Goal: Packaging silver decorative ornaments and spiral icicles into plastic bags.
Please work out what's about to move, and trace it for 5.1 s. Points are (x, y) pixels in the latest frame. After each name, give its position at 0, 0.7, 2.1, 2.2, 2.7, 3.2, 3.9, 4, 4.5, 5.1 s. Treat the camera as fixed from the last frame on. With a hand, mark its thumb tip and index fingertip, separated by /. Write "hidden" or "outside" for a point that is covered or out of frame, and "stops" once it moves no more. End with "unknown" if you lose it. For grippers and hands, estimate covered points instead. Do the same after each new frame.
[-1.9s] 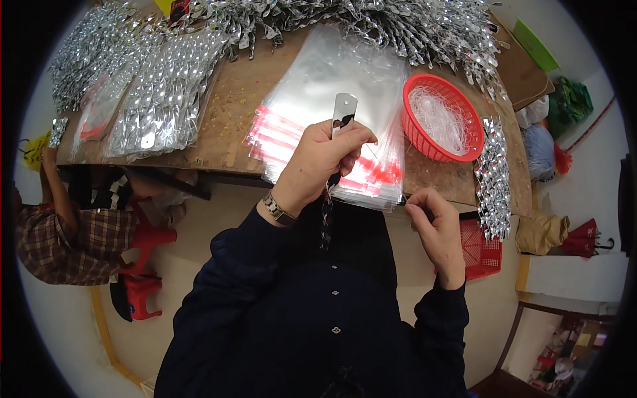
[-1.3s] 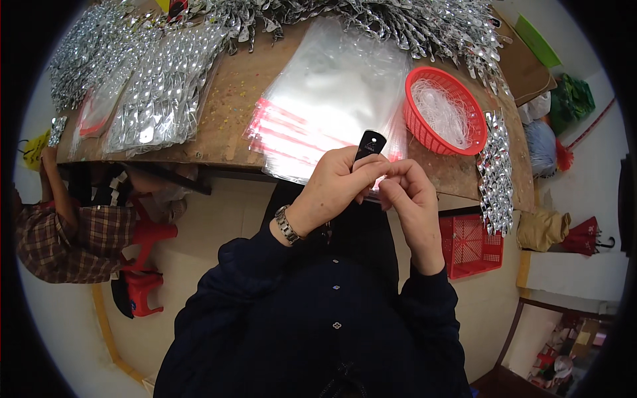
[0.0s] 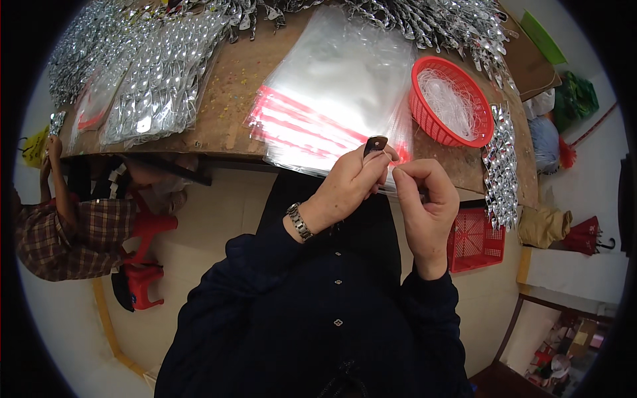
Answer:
silver spiral icicle: (366, 161) (376, 162) (385, 199) (382, 191) (406, 224) (505, 159) (372, 97) (361, 103) stops
thin white string: (392, 164) (390, 162) (399, 183) (398, 186) (432, 206) (585, 141) (370, 153) (375, 148) (374, 169) (379, 170)
left hand: (385, 157)/(395, 161) (386, 164)/(394, 162) (382, 193)/(397, 173) (382, 192)/(397, 178) (414, 196)/(415, 204) (583, 107)/(577, 107) (363, 133)/(359, 138) (355, 121)/(354, 130) (330, 97)/(334, 108) (334, 102)/(339, 111)
right hand: (397, 174)/(398, 174) (395, 174)/(396, 175) (410, 189)/(413, 188) (405, 194)/(409, 194) (443, 220)/(450, 212) (589, 170)/(603, 147) (396, 166)/(396, 146) (403, 171)/(402, 150) (434, 190)/(430, 181) (421, 173)/(420, 170)

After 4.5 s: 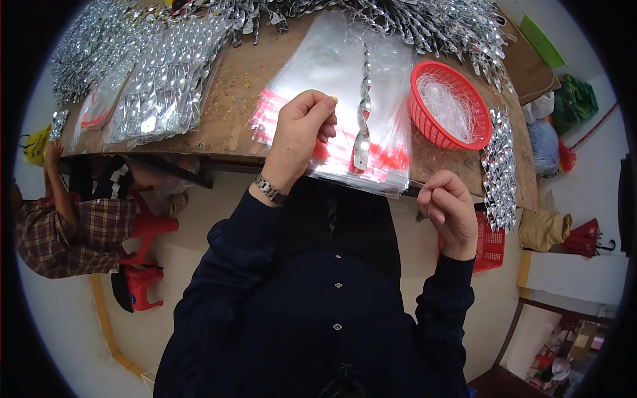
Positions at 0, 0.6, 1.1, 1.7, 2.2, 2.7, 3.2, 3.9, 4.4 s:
thin white string: (373, 171) (379, 171) (373, 146) (371, 151) (382, 160) (378, 155) (380, 159) (380, 162) (385, 162)
left hand: (330, 100)/(335, 111) (335, 105)/(339, 114) (357, 125)/(364, 126) (366, 136)/(373, 129) (376, 161)/(378, 162) (372, 154)/(376, 153) (374, 156)/(378, 154) (375, 157)/(380, 159) (374, 162)/(375, 163)
right hand: (432, 192)/(429, 183) (419, 175)/(418, 172) (382, 163)/(380, 149) (374, 159)/(371, 151) (390, 155)/(387, 152) (379, 166)/(381, 147) (376, 170)/(377, 147) (373, 172)/(376, 147) (398, 165)/(396, 139)

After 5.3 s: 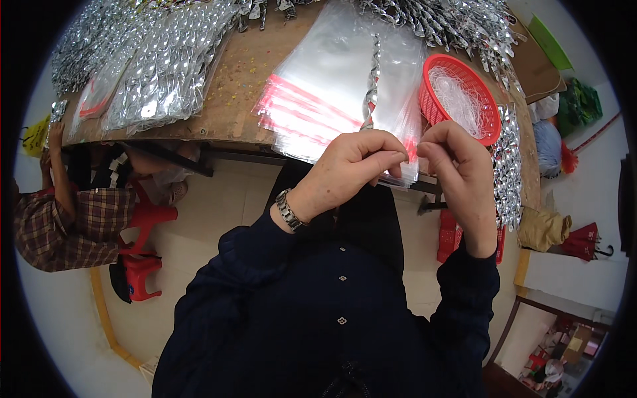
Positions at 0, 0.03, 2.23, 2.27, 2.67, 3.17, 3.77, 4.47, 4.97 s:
thin white string: (412, 155) (412, 155) (397, 156) stops
left hand: (398, 158)/(405, 161) (398, 157)/(405, 160) (389, 155)/(395, 160) (389, 156)/(395, 161) (393, 158)/(397, 165) (393, 152)/(396, 158) (390, 154)/(394, 161) stops
right hand: (428, 145)/(428, 148) (429, 145)/(429, 149) (404, 155)/(407, 155) (404, 154)/(406, 154) (403, 155)/(405, 153) (408, 162)/(409, 158) (403, 158)/(403, 155) (403, 160)/(406, 158) (403, 158)/(400, 155)

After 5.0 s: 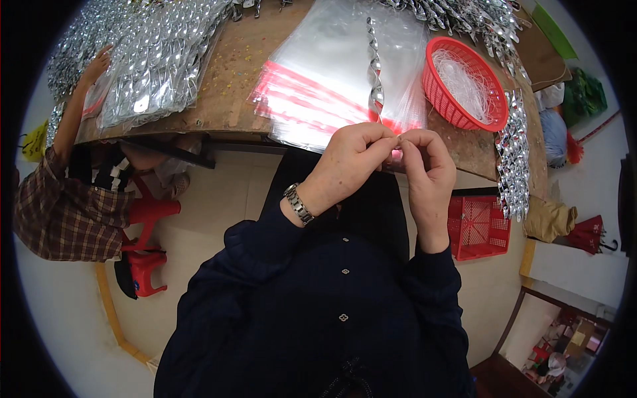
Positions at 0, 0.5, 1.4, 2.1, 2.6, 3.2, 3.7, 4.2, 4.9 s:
silver spiral icicle: (376, 82) (376, 82) (376, 82) (376, 82) (376, 82) (376, 82) (369, 90) (401, 64) (541, 132)
thin white string: (399, 140) (403, 141) (417, 143) (432, 146) (428, 136) (401, 147) (382, 161) (324, 193) hidden
left hand: (392, 141)/(392, 149) (400, 145)/(404, 148) (395, 147)/(394, 149) (386, 137)/(389, 137) (362, 127)/(364, 128) (379, 144)/(383, 145) (359, 161)/(367, 161) (288, 185)/(307, 186) (386, 166)/(407, 164)
right hand: (407, 143)/(403, 141) (413, 141)/(407, 136) (448, 137)/(443, 139) (496, 143)/(488, 147) (518, 146)/(512, 148) (427, 140)/(425, 140) (379, 95)/(366, 72) (422, 43)/(417, 33) (543, 154)/(546, 154)

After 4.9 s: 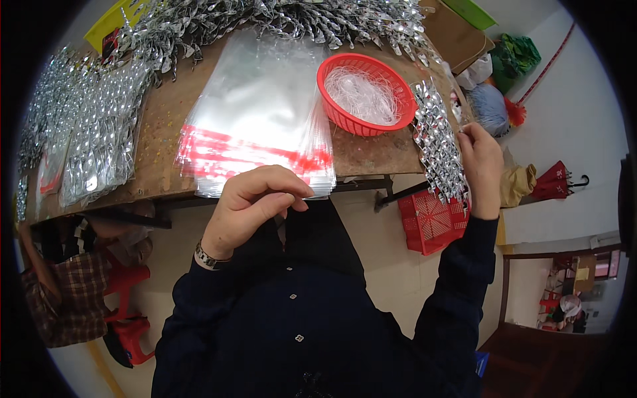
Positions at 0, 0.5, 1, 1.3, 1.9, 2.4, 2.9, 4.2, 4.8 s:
silver spiral icicle: (457, 111) (435, 117) hidden hidden hidden hidden hidden hidden hidden
silver spiral icicle: hidden hidden hidden hidden (199, 51) (197, 51) (195, 51) (228, 150) (261, 154)
thin white string: hidden hidden hidden hidden hidden hidden hidden (302, 172) (365, 90)
left hand: (285, 199)/(304, 191) (289, 198)/(303, 192) (263, 155)/(275, 150) (245, 109)/(247, 102) (194, 58)/(194, 52) (190, 60)/(192, 56) (191, 66)/(192, 64) (244, 157)/(248, 112) (277, 159)/(275, 129)
right hand: (464, 132)/(468, 130) (433, 123)/(441, 121) (371, 78)/(374, 75) (335, 70)/(335, 64) (297, 170)/(292, 161) (297, 193)/(293, 184) (288, 190)/(284, 183) (283, 176)/(285, 160) (372, 92)/(369, 86)

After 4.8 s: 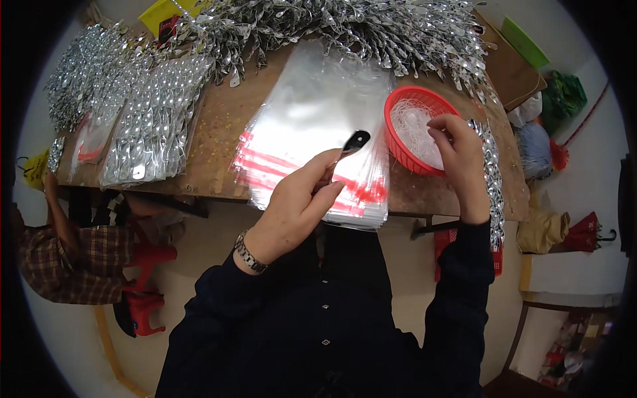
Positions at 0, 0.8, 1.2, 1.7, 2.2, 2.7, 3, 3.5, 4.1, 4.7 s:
silver spiral icicle: (323, 179) (316, 191) (319, 193) (314, 193) (336, 179) (344, 185) (338, 186) (332, 189) (345, 194) (345, 201)
thin white string: (428, 127) (426, 116) (430, 112) (434, 110) (406, 146) (386, 159) (383, 158) (376, 168) (389, 160) (386, 159)
left hand: (339, 188)/(340, 157) (340, 178)/(344, 171) (338, 177)/(347, 169) (340, 177)/(345, 173) (367, 157)/(376, 143) (380, 168)/(382, 169) (370, 164)/(371, 166) (359, 163)/(363, 167) (353, 166)/(373, 179) (355, 174)/(374, 185)
right hand: (435, 131)/(433, 125) (431, 115)/(435, 114) (437, 110)/(440, 115) (441, 104)/(441, 111) (415, 138)/(417, 146) (392, 155)/(395, 160) (401, 151)/(395, 147) (389, 175)/(389, 170) (397, 170)/(399, 172) (396, 171)/(397, 171)

